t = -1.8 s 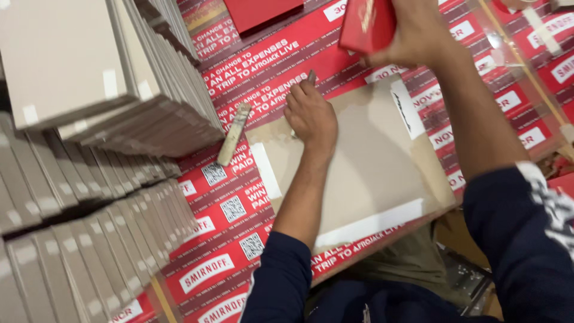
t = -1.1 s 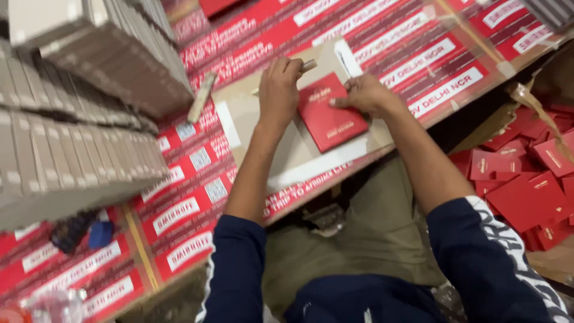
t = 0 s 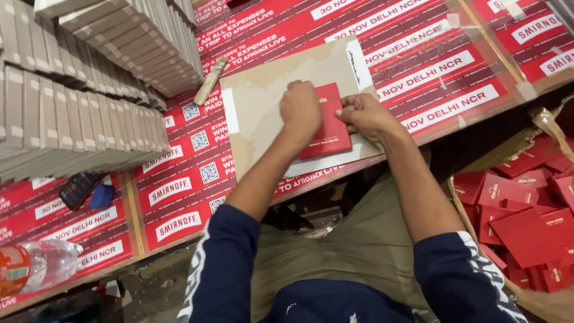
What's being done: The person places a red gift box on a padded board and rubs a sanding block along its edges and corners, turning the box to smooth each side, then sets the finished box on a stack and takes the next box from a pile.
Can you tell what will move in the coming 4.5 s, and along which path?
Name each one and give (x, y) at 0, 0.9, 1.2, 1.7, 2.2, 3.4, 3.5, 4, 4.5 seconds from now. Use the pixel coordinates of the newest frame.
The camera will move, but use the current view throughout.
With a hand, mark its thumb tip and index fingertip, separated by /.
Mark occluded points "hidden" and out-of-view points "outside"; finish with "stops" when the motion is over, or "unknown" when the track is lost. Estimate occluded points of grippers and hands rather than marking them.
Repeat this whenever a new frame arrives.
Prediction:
red gift box with gold lettering: (325, 121) (319, 113) (322, 111) (326, 102) (323, 123) (300, 128) (300, 126) (297, 128) (310, 121)
thin grey sanding block: (300, 94) (311, 153) (307, 140) (269, 133) (276, 131) (311, 119) (314, 132) (317, 122) (231, 163)
left hand: (310, 96)/(304, 91) (323, 162)/(330, 150) (311, 141)/(308, 136) (275, 147)/(273, 126) (288, 130)/(294, 117) (329, 123)/(336, 108) (332, 144)/(341, 130) (329, 142)/(339, 139) (235, 167)/(240, 153)
right hand: (336, 112)/(333, 110) (346, 89)/(334, 103) (341, 108)/(340, 105) (342, 129)/(343, 125) (313, 186)/(319, 152) (293, 191)/(294, 162) (294, 192)/(293, 163) (299, 196)/(305, 157) (305, 171)/(315, 146)

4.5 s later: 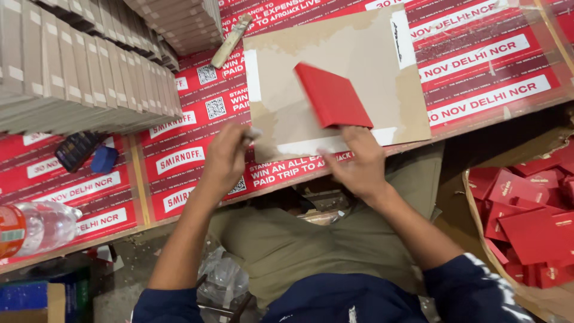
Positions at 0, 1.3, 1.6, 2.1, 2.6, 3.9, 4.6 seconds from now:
red gift box with gold lettering: (334, 97) (329, 95) (330, 86) (329, 95) (324, 89) (347, 106) (329, 96)
thin grey sanding block: (244, 135) (309, 74) (344, 88) (267, 43) (354, 98) (332, 70) (330, 104)
left hand: (247, 140)/(254, 125) (328, 88)/(319, 88) (338, 106)/(347, 84) (268, 54)/(264, 18) (337, 118)/(351, 84) (344, 74)/(352, 70) (352, 114)/(362, 100)
right hand: (323, 150)/(336, 124) (349, 145)/(332, 99) (335, 129)/(335, 107) (335, 120)/(352, 103) (335, 114)/(350, 110) (332, 153)/(369, 105) (341, 140)/(374, 114)

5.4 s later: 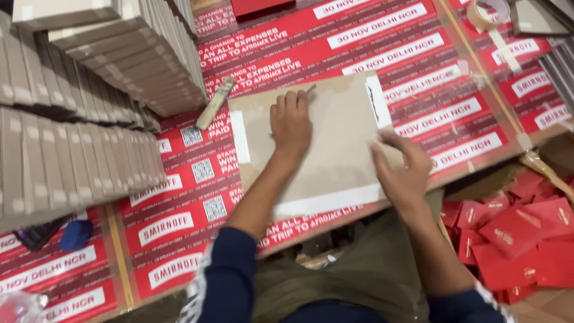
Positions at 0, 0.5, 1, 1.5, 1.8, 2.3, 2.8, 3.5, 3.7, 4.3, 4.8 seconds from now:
red gift box with gold lettering: (262, 6) (269, 8) (341, 82) (324, 178) (326, 142) (314, 142) (305, 136) (310, 114) (309, 114) (305, 114) (298, 128)
thin grey sanding block: (296, 103) (305, 135) (293, 117) (286, 113) (288, 122) (286, 189) (333, 117) (306, 171) (289, 142) (291, 153) (253, 116)
left hand: (301, 116)/(303, 100) (314, 137)/(308, 125) (295, 117)/(292, 108) (283, 124)/(283, 108) (286, 132)/(294, 118) (292, 193)/(298, 175) (345, 130)/(339, 123) (309, 174)/(316, 155) (297, 153)/(304, 133) (304, 167)/(310, 159) (255, 120)/(259, 105)
right hand: (375, 147)/(384, 136) (273, 22)/(283, 30) (369, 91)/(377, 96) (328, 163)/(332, 154) (340, 136)/(343, 128) (329, 140)/(328, 137) (327, 141)/(325, 135) (322, 127)/(324, 122) (350, 114)/(324, 115) (361, 97)/(321, 114) (285, 184)/(294, 149)

